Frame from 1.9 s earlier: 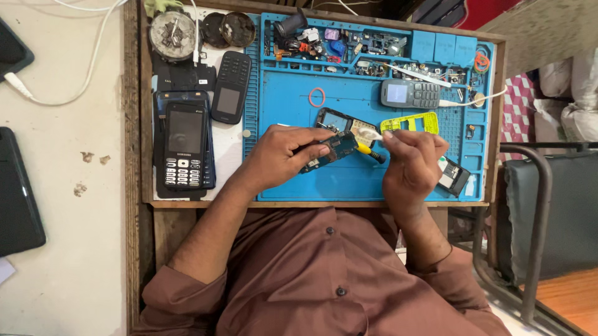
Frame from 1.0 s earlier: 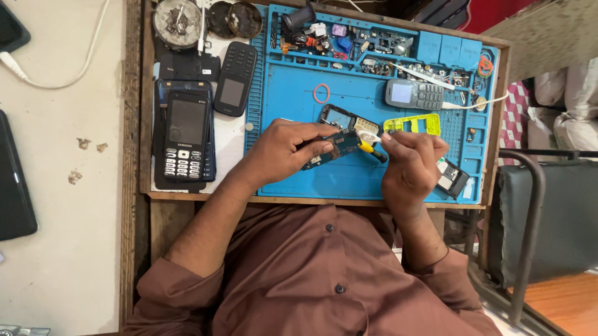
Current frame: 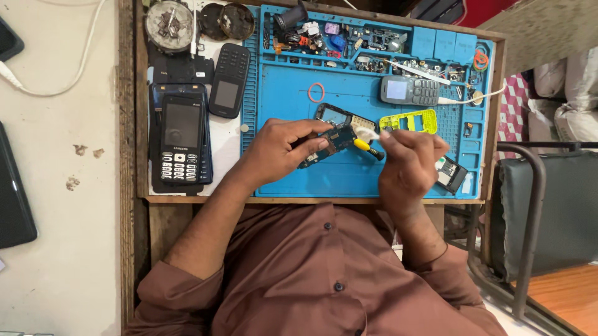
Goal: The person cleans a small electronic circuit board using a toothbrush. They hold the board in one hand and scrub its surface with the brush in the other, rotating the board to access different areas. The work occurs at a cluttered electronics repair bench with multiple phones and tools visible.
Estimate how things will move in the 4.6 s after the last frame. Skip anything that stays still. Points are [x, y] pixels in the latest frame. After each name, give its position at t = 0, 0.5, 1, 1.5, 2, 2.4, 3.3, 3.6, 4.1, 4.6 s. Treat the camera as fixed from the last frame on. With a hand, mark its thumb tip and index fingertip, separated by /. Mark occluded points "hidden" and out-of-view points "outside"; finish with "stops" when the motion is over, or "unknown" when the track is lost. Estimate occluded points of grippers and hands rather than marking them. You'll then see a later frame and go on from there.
white and green toothbrush: [377, 136] [359, 141] [366, 135] [365, 138] [367, 138] [374, 132] [369, 142] [369, 142] [375, 135] [394, 134]
right hand: [388, 139]/[381, 134] [375, 145]/[365, 139] [381, 138]/[371, 134] [379, 146]/[367, 136] [378, 142]/[368, 136] [385, 139]/[377, 134] [376, 147]/[363, 137] [375, 145]/[365, 140] [382, 143]/[373, 134] [391, 133]/[384, 132]

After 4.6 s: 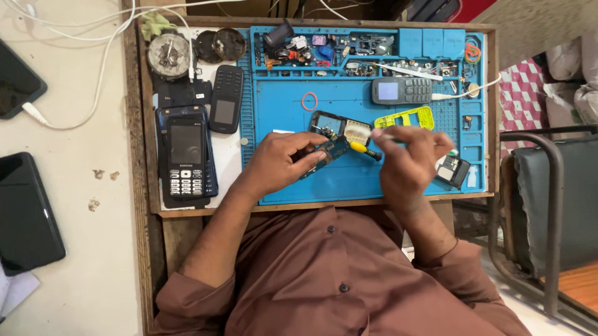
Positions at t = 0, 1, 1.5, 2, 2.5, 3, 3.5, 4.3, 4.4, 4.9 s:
small green circuit board: [329, 153] [328, 153] [328, 154] [330, 148] [322, 137] stops
white and green toothbrush: [383, 137] [375, 134] [361, 142] [367, 135] [361, 144] [345, 147] [355, 138] stops
left hand: [323, 156]/[324, 141] [322, 157]/[324, 141] [323, 157]/[324, 142] [324, 156]/[324, 138] [316, 143]/[322, 128] [316, 146]/[326, 128] [320, 138]/[322, 131] [315, 143]/[310, 142] stops
right hand: [381, 137]/[373, 136] [383, 136]/[374, 135] [374, 143]/[363, 140] [378, 139]/[366, 135] [365, 148]/[365, 142] [352, 154]/[347, 150] [360, 147]/[355, 141] stops

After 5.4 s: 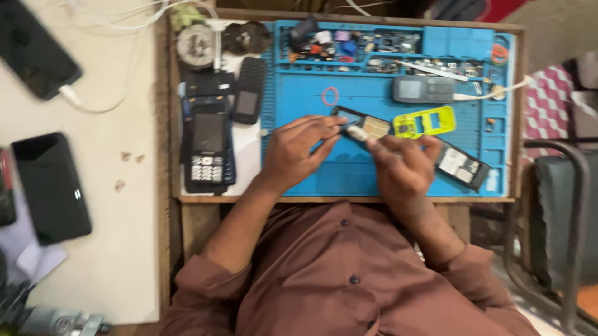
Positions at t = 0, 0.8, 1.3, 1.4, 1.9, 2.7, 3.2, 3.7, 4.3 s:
small green circuit board: [339, 133] [338, 139] [365, 148] [366, 152] [362, 153] [345, 165] stops
white and green toothbrush: [368, 139] [391, 175] [377, 178] [382, 178] [372, 188] [348, 193] stops
large black smartphone: [52, 189] [52, 189] [52, 189] [52, 189] [52, 189] outside outside outside outside
left hand: [338, 136]/[334, 131] [337, 143]/[336, 134] [357, 156]/[352, 146] [356, 160]/[350, 150] [65, 181]/outside [55, 185]/outside [51, 183]/outside [46, 177]/outside [49, 177]/outside
right hand: [378, 147]/[371, 144] [374, 157]/[389, 145] [347, 170]/[385, 125] [348, 173]/[385, 125] [350, 170]/[353, 161] [339, 181]/[337, 179] [341, 173]/[336, 174] stops

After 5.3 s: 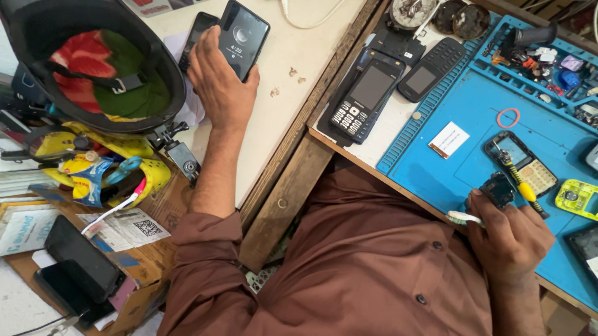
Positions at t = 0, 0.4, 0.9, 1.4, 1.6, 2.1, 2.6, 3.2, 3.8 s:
large black smartphone: [239, 45] [239, 45] [240, 45] [240, 47] [239, 46] [237, 45] [232, 55] [246, 63] [246, 63]
left hand: [256, 68]/[214, 28] [255, 67]/[215, 28] [256, 68]/[215, 29] [256, 69]/[215, 29] [255, 69]/[215, 30] [254, 69]/[213, 28] [252, 69]/[212, 35] [213, 39]/[216, 56] [264, 54]/outside

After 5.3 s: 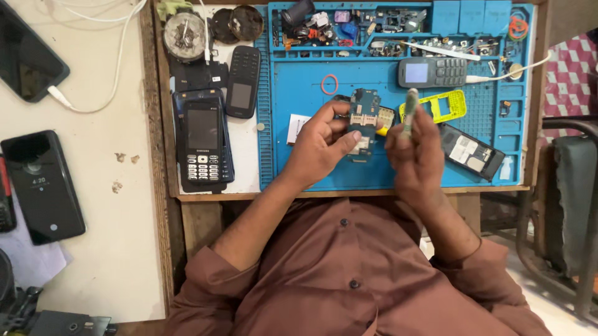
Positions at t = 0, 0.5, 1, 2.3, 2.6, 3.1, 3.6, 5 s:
small green circuit board: [363, 124] [355, 115] [355, 112] [349, 99] [346, 97] [349, 100] [345, 107] [338, 107]
white and green toothbrush: [408, 117] [379, 113] [374, 114] [371, 119] [370, 119] [357, 130] [353, 134] [345, 140]
left hand: [358, 134]/[358, 114] [347, 118]/[351, 104] [349, 117]/[356, 102] [339, 108]/[348, 91] [338, 107]/[344, 88] [335, 108]/[351, 83] [320, 98]/[351, 82] [311, 99]/[341, 75]
right hand: [399, 137]/[415, 105] [385, 133]/[379, 113] [386, 135]/[376, 116] [383, 141]/[372, 121] [382, 142]/[370, 124] [380, 150]/[359, 131] [378, 149]/[355, 135] [374, 154]/[348, 141]

